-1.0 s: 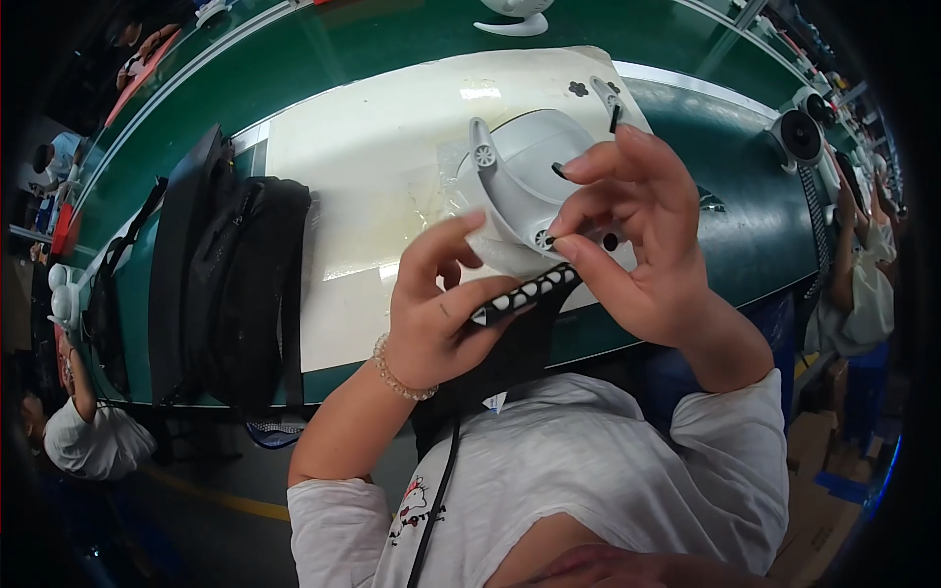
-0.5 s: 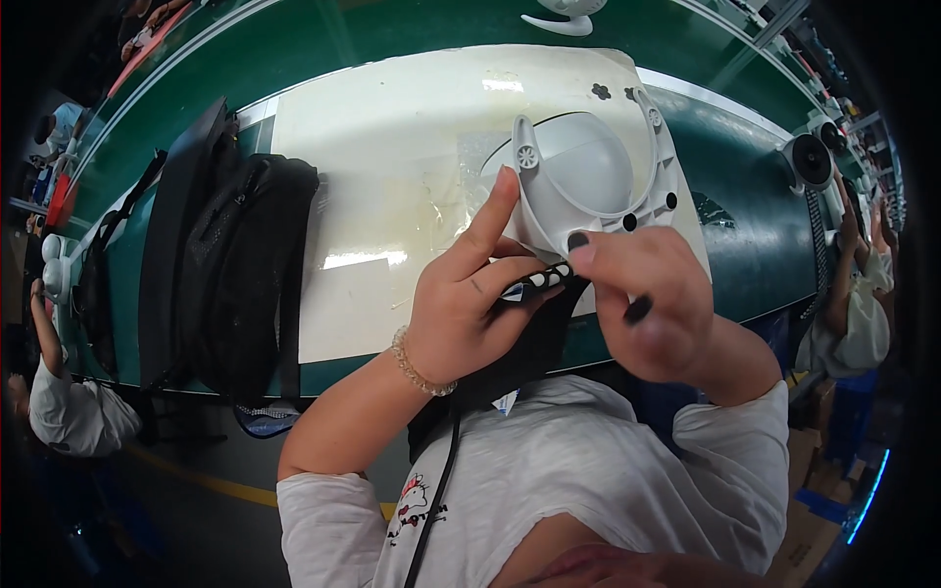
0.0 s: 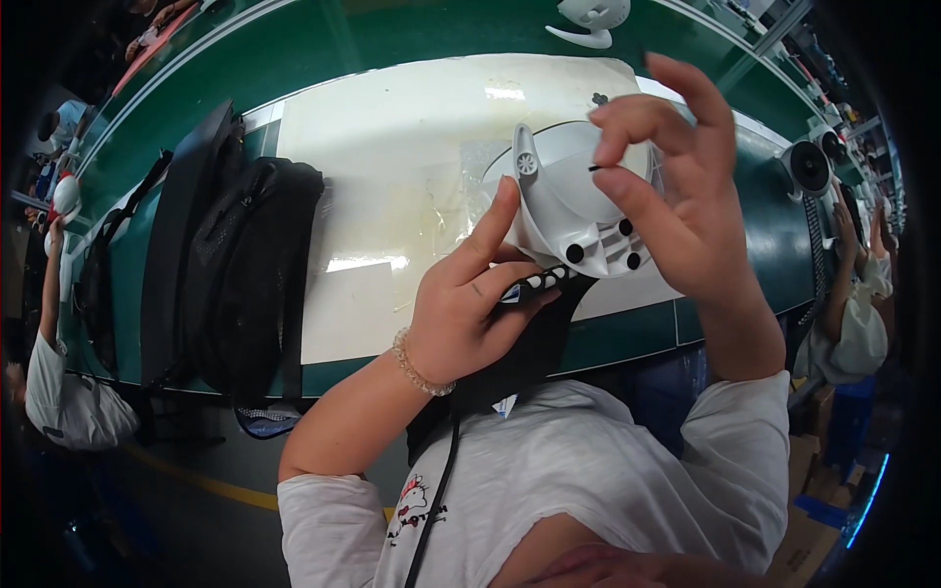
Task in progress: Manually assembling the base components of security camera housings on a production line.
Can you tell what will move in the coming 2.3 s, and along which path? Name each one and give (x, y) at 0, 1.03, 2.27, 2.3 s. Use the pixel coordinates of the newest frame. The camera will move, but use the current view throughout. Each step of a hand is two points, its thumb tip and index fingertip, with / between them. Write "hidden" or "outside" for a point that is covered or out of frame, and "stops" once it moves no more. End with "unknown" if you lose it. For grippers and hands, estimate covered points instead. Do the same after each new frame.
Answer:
white camera housing with base: (573, 194) (580, 194) (596, 186) (597, 184)
black adhesive pad strip: (534, 285) (529, 280) (511, 293) (511, 291)
round black rubber pad: (595, 168) (527, 164) (509, 179) (509, 178)
round black rubber pad: (636, 247) (623, 114) (646, 134) (644, 132)
right hand: (610, 189)/(645, 52) (594, 243)/(619, 113) (658, 142)/(655, 125) (657, 147)/(655, 123)

